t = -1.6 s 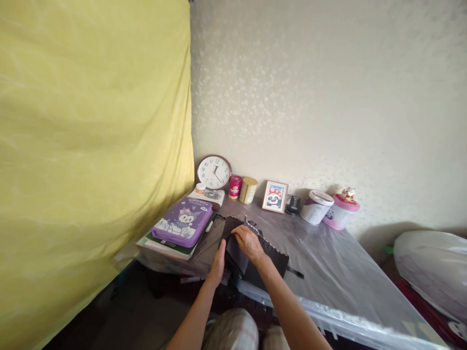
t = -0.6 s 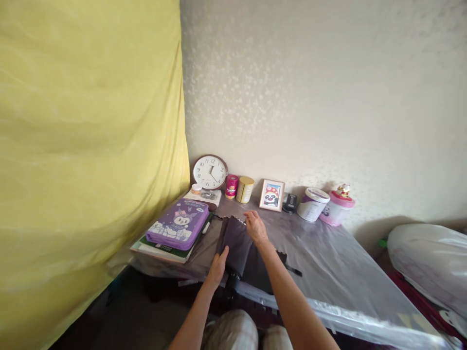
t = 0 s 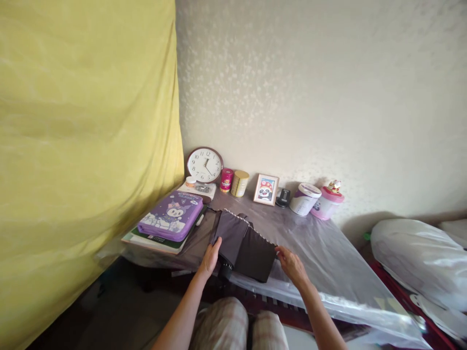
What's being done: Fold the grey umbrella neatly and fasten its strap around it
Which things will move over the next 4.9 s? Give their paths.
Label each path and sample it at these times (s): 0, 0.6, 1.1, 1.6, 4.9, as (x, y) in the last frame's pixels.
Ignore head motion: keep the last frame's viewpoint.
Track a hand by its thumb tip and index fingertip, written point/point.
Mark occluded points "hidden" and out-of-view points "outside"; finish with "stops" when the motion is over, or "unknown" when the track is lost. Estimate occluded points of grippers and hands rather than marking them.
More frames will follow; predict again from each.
right hand: (281, 254)/(274, 250) (271, 264)/(261, 262) (247, 234)/(238, 232) (226, 233)/(221, 233) (228, 244)/(222, 235)

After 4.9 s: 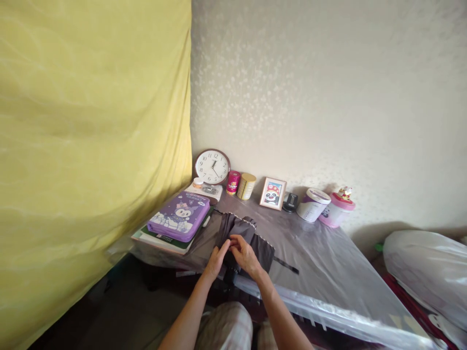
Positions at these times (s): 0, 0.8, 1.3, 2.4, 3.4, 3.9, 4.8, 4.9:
right hand: (234, 248)/(229, 238) (245, 222)/(239, 215) (237, 218)/(234, 217) (272, 267)/(271, 263) (265, 274)/(264, 270) (260, 258)/(265, 250) (237, 253)/(232, 244) (238, 255)/(232, 244)

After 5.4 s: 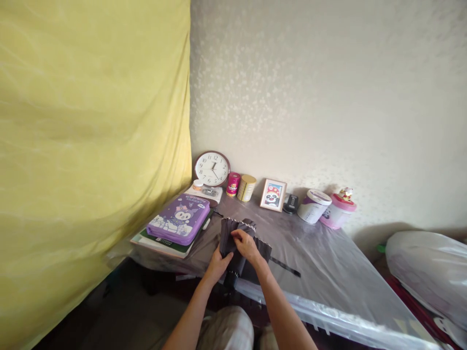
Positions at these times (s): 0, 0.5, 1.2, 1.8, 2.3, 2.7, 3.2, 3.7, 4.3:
right hand: (237, 241)/(230, 234) (244, 226)/(240, 222) (272, 261)/(269, 258) (263, 265)/(265, 261) (255, 256)/(257, 250) (239, 251)/(239, 246) (240, 253)/(232, 247) (258, 243)/(254, 236) (263, 265)/(261, 260)

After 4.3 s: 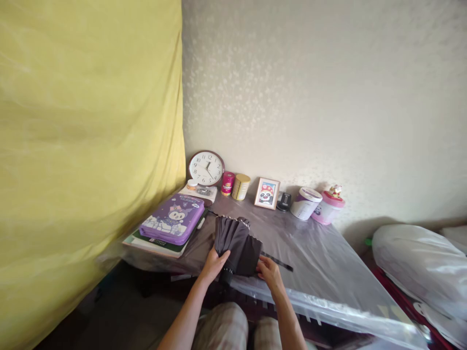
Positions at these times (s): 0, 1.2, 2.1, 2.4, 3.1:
right hand: (258, 261)/(256, 257) (236, 247)/(235, 242) (249, 237)/(243, 230) (263, 253)/(259, 249) (253, 260)/(251, 257)

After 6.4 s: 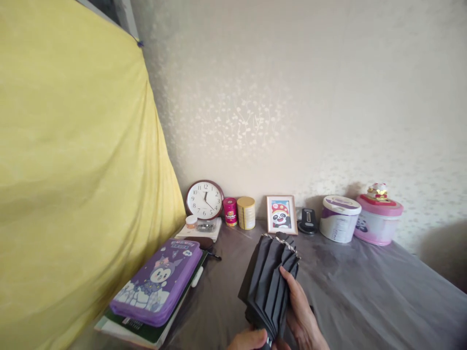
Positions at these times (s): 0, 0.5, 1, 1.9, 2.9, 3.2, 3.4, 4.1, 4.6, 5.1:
dark grey folding umbrella: (269, 287) (272, 295) (273, 295) (278, 298) (291, 310) (288, 310) (286, 311) (288, 314) stops
right hand: (279, 268)/(270, 273) (277, 272)/(272, 271) (279, 272)/(280, 267) (283, 271)/(286, 265) (298, 267)/(296, 267) (296, 268)/(291, 268) stops

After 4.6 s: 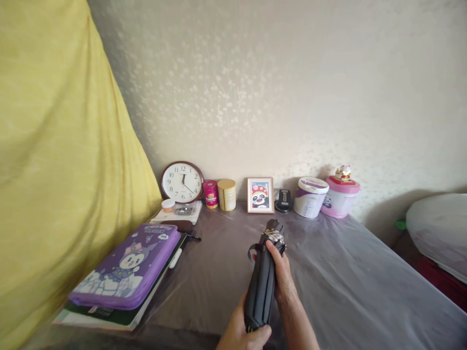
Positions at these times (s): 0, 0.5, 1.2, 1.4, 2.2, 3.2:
dark grey folding umbrella: (263, 281) (263, 279) (265, 279) (265, 280) (270, 269) (262, 267)
left hand: (267, 328)/(260, 295) (260, 321)/(242, 276) (262, 317)/(243, 273) (261, 314)/(247, 275) (258, 291)/(269, 255) (259, 291)/(258, 252)
right hand: (269, 241)/(264, 242) (269, 242)/(266, 242) (272, 241)/(268, 243) (270, 242)/(264, 244) (277, 239)/(274, 239) (266, 241)/(263, 240)

